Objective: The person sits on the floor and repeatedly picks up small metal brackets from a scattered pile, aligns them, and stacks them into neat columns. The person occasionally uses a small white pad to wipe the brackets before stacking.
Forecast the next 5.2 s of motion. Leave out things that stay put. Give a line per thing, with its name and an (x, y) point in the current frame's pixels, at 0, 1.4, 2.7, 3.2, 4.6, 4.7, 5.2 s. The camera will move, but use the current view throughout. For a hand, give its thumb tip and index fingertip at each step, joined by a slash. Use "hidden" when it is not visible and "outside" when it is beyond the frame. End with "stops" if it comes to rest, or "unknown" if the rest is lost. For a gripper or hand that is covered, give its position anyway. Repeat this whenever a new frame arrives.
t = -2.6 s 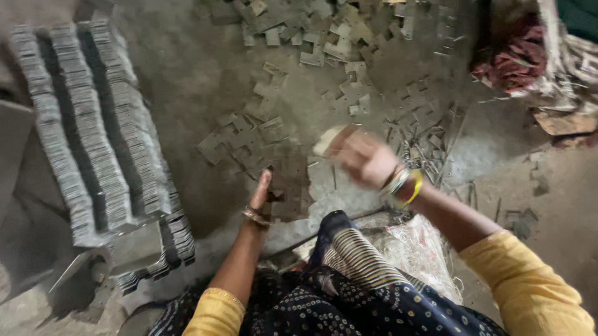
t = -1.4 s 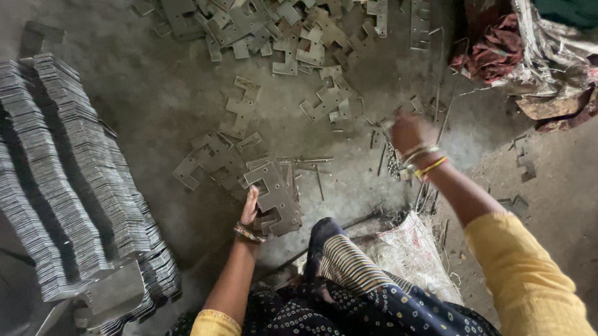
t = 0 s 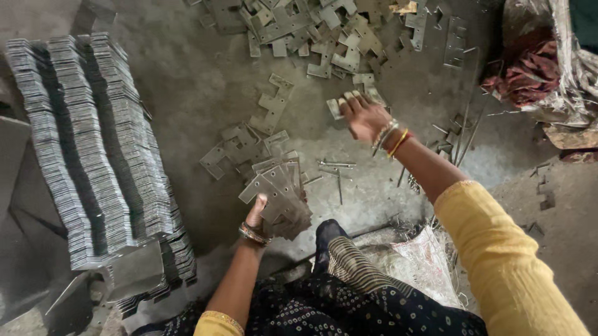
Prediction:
bunch of notched metal brackets: (278, 198) (268, 202) (260, 195) (297, 184) (276, 185) (275, 186) (267, 191)
notched metal bracket: (342, 106) (298, 155) hidden hidden hidden hidden hidden
left hand: (259, 194)/(281, 190) (246, 197)/(273, 193) (265, 193)/(267, 178) (287, 200)/(285, 180) (238, 169)/(244, 161) (241, 169)/(242, 161) (161, 220)/(131, 160)
right hand: (351, 117)/(342, 102) (323, 157)/(316, 151) (280, 203)/(287, 156) (283, 210)/(304, 161) (283, 205)/(291, 157) (284, 207)/(286, 161) (279, 200)/(276, 170)

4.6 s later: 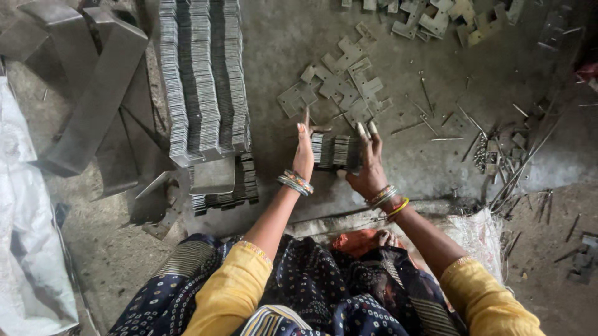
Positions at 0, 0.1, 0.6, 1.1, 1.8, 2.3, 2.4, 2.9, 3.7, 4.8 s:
bunch of notched metal brackets: (335, 152) (334, 153) (322, 158) (321, 147) (203, 198) (196, 191) (199, 187) (211, 183) (222, 184) (203, 194)
thin bundle of metal brackets: hidden hidden hidden hidden hidden hidden hidden (298, 89) (299, 103) (229, 131)
left hand: (300, 130)/(303, 124) (303, 130)/(303, 123) (235, 157)/(221, 95) (208, 163)/(174, 125) (208, 168)/(177, 140) (210, 172)/(182, 150) (209, 167)/(183, 149) (196, 163)/(182, 143) (207, 152)/(201, 150) (202, 160)/(185, 144)
right hand: (339, 172)/(360, 124) (340, 174)/(354, 128) (335, 166)/(339, 136) (329, 171)/(343, 133) (247, 194)/(243, 148) (241, 186)/(237, 139) (243, 171)/(238, 142) (315, 104)/(326, 84) (300, 123)/(309, 106) (249, 152)/(250, 128)

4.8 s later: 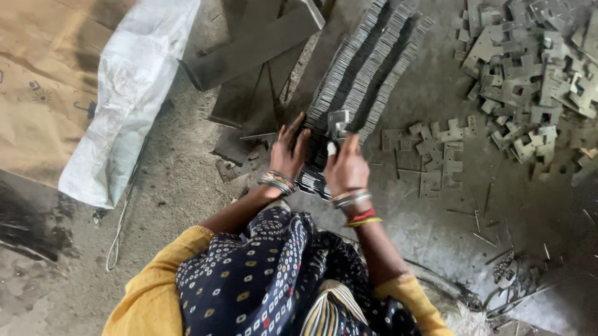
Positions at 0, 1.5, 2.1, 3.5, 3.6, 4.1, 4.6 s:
thin bundle of metal brackets: (340, 129) (365, 131) (352, 133) (331, 151) (336, 149) (351, 149) (333, 150)
left hand: (305, 134)/(301, 115) (316, 133)/(306, 117) (313, 135)/(307, 118) (309, 121)/(308, 111) (309, 121)/(308, 110) (305, 124)/(300, 117) (304, 150)/(295, 126)
right hand: (342, 153)/(356, 138) (357, 155)/(369, 144) (350, 157)/(365, 142) (329, 170)/(346, 158) (330, 168)/(348, 158) (341, 167)/(359, 150) (330, 173)/(351, 154)

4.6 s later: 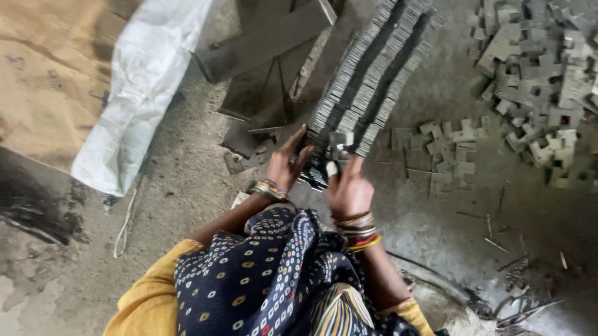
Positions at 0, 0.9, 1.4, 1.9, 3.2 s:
thin bundle of metal brackets: (340, 147) (375, 173) (339, 150) (413, 174) (406, 172)
left hand: (310, 148)/(301, 123) (305, 143)/(303, 124) (302, 143)/(301, 123) (317, 129)/(309, 105) (323, 143)/(327, 117)
right hand: (336, 171)/(358, 152) (371, 176)/(391, 170) (333, 175)/(350, 154) (414, 173)/(425, 168) (413, 182)/(421, 174)

